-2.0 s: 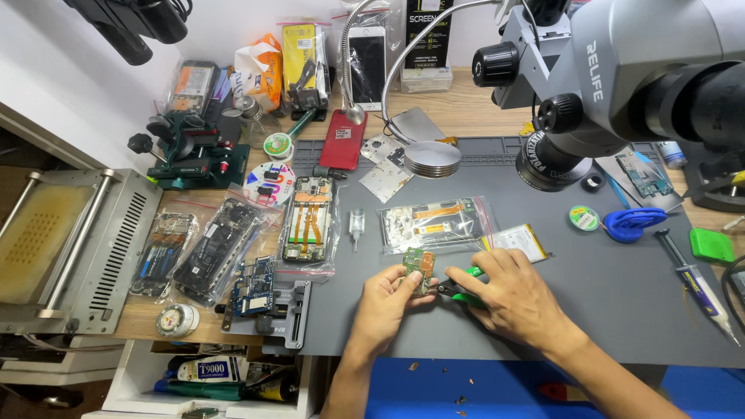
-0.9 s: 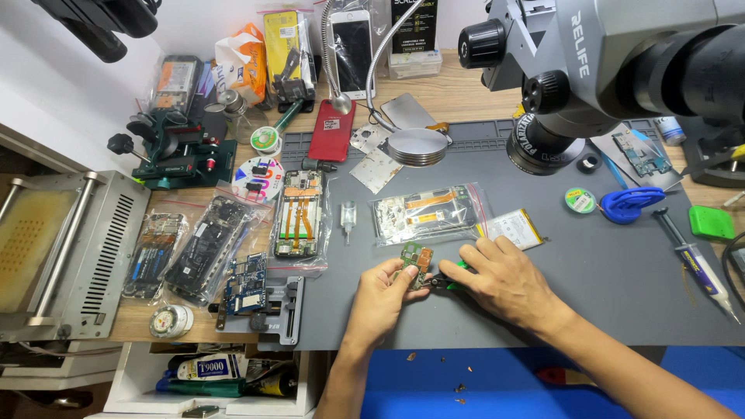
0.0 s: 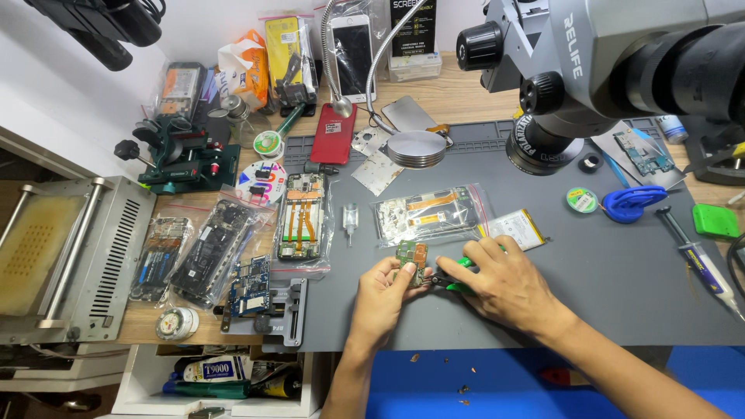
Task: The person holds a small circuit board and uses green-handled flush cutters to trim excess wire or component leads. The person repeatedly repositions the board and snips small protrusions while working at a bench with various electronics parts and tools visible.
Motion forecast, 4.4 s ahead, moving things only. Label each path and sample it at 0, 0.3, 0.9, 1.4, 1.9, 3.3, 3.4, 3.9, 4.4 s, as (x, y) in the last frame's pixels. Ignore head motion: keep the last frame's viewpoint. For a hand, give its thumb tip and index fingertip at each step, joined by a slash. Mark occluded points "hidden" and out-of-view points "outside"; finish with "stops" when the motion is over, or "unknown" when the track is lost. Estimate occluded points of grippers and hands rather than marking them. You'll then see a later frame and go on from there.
right hand: (457, 278)/(443, 260) (461, 272)/(441, 256) (467, 264)/(441, 250) (467, 265)/(440, 250) (469, 262)/(441, 251) (461, 252)/(444, 259) (460, 254)/(443, 259) (466, 254)/(445, 258) (463, 276)/(437, 251)

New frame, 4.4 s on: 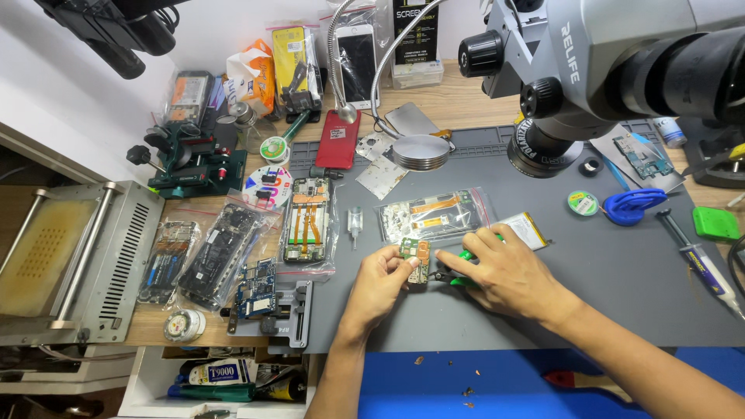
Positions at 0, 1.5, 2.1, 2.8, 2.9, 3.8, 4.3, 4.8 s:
left hand: (417, 259)/(418, 265) (415, 256)/(403, 270) (415, 256)/(404, 270) (415, 257)/(403, 271) (415, 257)/(402, 271) (414, 256)/(413, 264) stops
right hand: (466, 277)/(440, 253) (462, 281)/(444, 254) (458, 283)/(448, 260) (462, 291)/(447, 260) (461, 290)/(448, 261) stops

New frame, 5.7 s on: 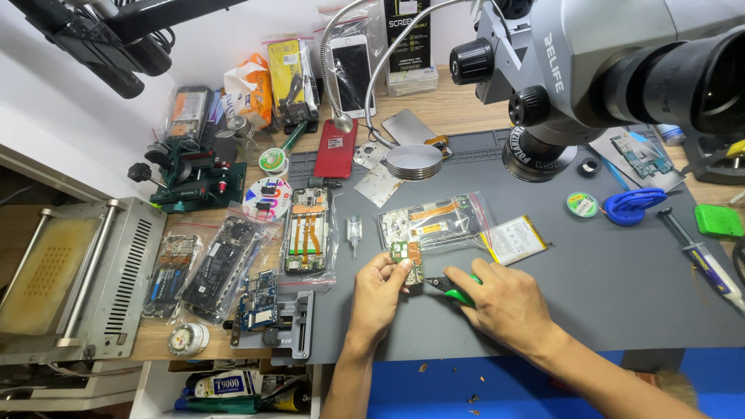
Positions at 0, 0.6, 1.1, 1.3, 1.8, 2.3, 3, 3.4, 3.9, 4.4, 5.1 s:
small green circuit board with copper shielding: (407, 261) (405, 259) (404, 260) (403, 260) (397, 260) stops
green-handled flush cutters: (456, 287) (455, 288) (453, 288) (452, 290) (455, 285) (455, 281) (452, 278) (444, 278) (452, 276) stops
left hand: (410, 262)/(410, 268) (406, 261)/(408, 262) (406, 261)/(408, 264) (404, 261)/(408, 260) (399, 263)/(398, 258) (402, 265)/(398, 256) (402, 266)/(400, 255) (402, 264)/(399, 253) (399, 263)/(397, 250) (401, 264)/(399, 250) (401, 264)/(402, 255)
right hand: (456, 296)/(454, 275) (450, 297)/(451, 271) (450, 298)/(452, 274) (449, 293)/(452, 276) (452, 299)/(449, 261) (453, 290)/(446, 253) (454, 287)/(445, 258) (452, 270)/(436, 255) (461, 287)/(439, 252) (452, 280)/(438, 248) (463, 280)/(442, 249)

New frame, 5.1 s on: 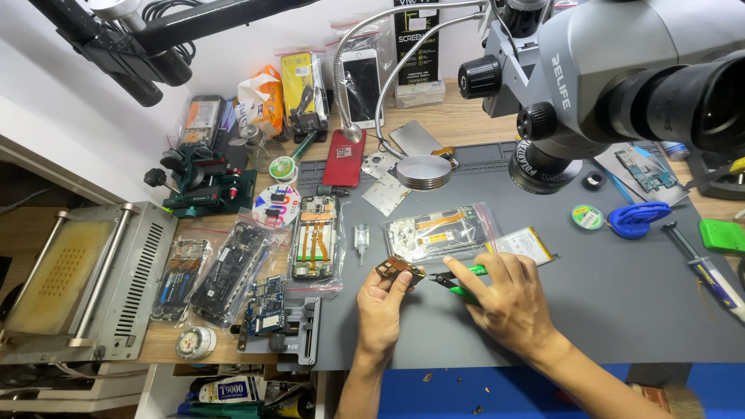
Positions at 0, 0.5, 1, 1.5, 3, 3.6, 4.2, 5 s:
small green circuit board with copper shielding: (400, 271) (401, 276) (416, 269) (424, 266) (435, 273) (415, 257) (417, 261) (430, 258)
green-handled flush cutters: (460, 280) (465, 282) (463, 254) (464, 247) (475, 247) (473, 266) (484, 272) (453, 273)
left hand: (408, 273)/(409, 264) (412, 275)/(407, 269) (428, 263)/(412, 264) (434, 265)/(419, 260) (444, 272)/(427, 263) (419, 259)/(421, 256) (428, 261)/(424, 253) (432, 268)/(430, 238)
right hand: (469, 290)/(449, 259) (467, 288)/(456, 258) (443, 260)/(439, 251) (445, 255)/(442, 247) (454, 256)/(451, 243) (470, 272)/(464, 237) (474, 279)/(471, 254) (454, 286)/(453, 258)

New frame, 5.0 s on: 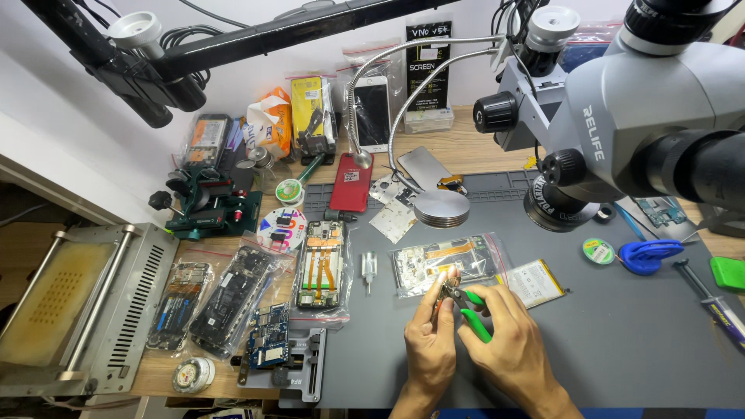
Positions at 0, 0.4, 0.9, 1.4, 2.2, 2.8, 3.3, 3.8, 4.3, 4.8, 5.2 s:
small green circuit board with copper shielding: (446, 293) (446, 294) (448, 294) (454, 293) (452, 291) (459, 291) (462, 291) (459, 290) (446, 298) (423, 293) (421, 290)
green-handled flush cutters: (468, 308) (467, 308) (469, 308) (484, 308) (469, 308) (474, 312) (478, 313) (474, 315) (495, 310) (533, 322) (482, 321)
left hand: (448, 304)/(446, 273) (451, 305)/(447, 271) (452, 306)/(448, 272) (456, 306)/(454, 273) (453, 306)/(451, 271) (457, 306)/(454, 272) (460, 306)/(459, 275) (453, 301)/(457, 274) (434, 294)/(437, 275) (420, 288)/(420, 276) (422, 289)/(423, 272)
right hand: (469, 323)/(468, 294) (458, 315)/(469, 296) (464, 314)/(469, 293) (481, 321)/(470, 310) (465, 317)/(473, 292) (471, 321)/(476, 307) (476, 323)/(484, 327) (467, 331)/(472, 316) (474, 334)/(496, 298) (528, 326)/(502, 280) (496, 345)/(469, 291)

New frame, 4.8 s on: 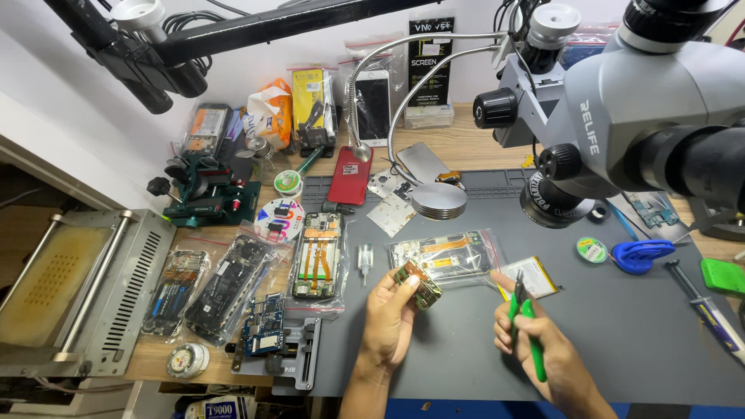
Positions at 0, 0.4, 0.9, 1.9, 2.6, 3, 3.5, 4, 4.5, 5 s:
green-handled flush cutters: (524, 314) (475, 313) (474, 307) (471, 304) (459, 311) (485, 307) (484, 304) (467, 300) (451, 299) (447, 301)
left hand: (414, 279)/(415, 267) (416, 280)/(417, 264) (418, 281)/(418, 266) (421, 281)/(421, 264) (421, 282)/(421, 270) (418, 285)/(411, 270) (423, 284)/(413, 279) (429, 289)/(426, 269) (427, 289)/(420, 278) (425, 288)/(429, 261)
right hand: (519, 318)/(495, 273) (487, 336)/(463, 283) (481, 324)/(467, 284) (481, 322)/(465, 285) (477, 309)/(453, 294) (483, 318)/(478, 283) (481, 313)/(480, 278) (463, 310)/(455, 272) (447, 311)/(443, 268) (447, 314)/(453, 280)

